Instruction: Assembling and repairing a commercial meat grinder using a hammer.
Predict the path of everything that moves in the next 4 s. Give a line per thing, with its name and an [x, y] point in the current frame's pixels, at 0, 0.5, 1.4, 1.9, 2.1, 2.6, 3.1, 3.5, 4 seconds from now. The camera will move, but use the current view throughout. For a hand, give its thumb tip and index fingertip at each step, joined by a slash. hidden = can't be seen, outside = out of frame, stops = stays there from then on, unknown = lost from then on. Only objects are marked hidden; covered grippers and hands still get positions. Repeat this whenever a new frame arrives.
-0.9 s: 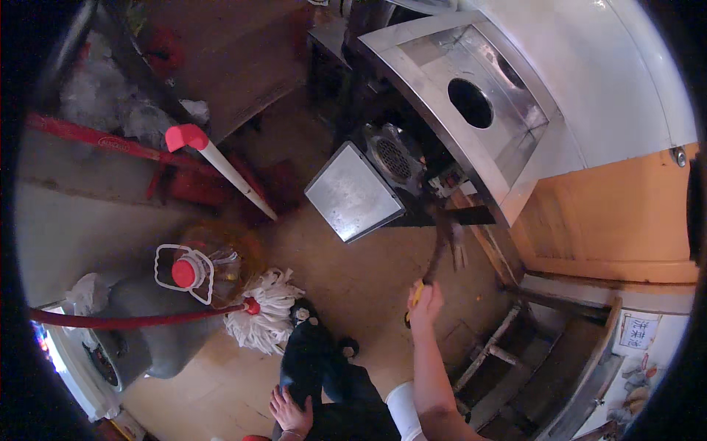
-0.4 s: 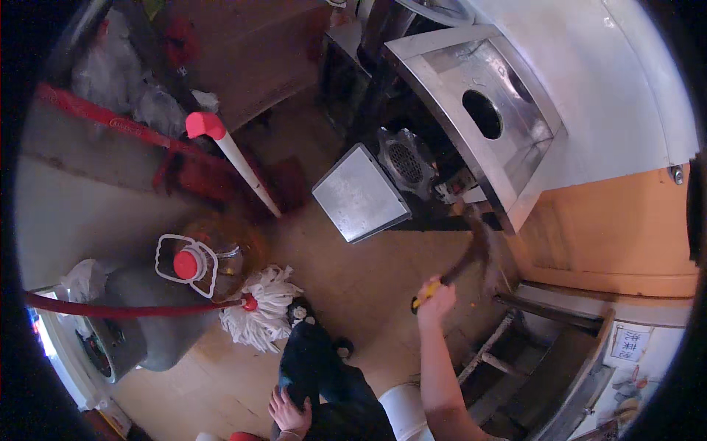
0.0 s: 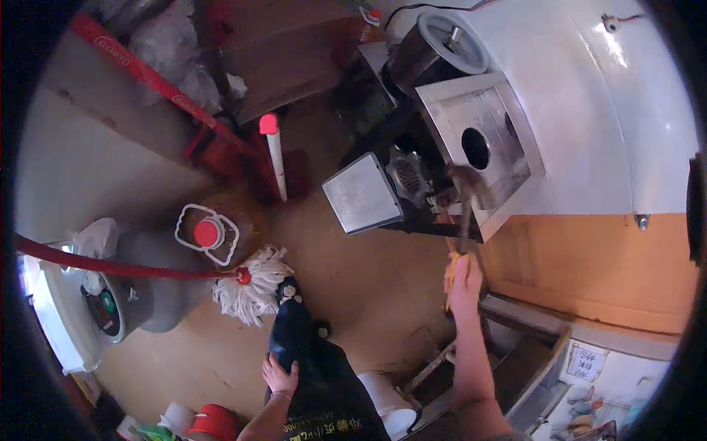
claw hammer with yellow and black handle: [463, 235] [485, 220] [462, 236] [486, 218] [459, 234] [444, 164] [464, 169] [461, 153] [454, 127]
left hand: [295, 366]/[272, 355] [294, 368]/[271, 355] [298, 370]/[275, 357] [298, 368]/[274, 355] [294, 361]/[271, 350] [300, 338]/[292, 332] [289, 374]/[288, 373] [300, 389]/[300, 387] [309, 395]/[311, 395]
right hand: [457, 258]/[448, 263] [468, 243]/[459, 250] [462, 252]/[455, 264] [480, 240]/[467, 245] [457, 241]/[454, 250] [445, 176]/[451, 187] [460, 170]/[472, 181] [455, 147]/[470, 159] [452, 121]/[468, 145]

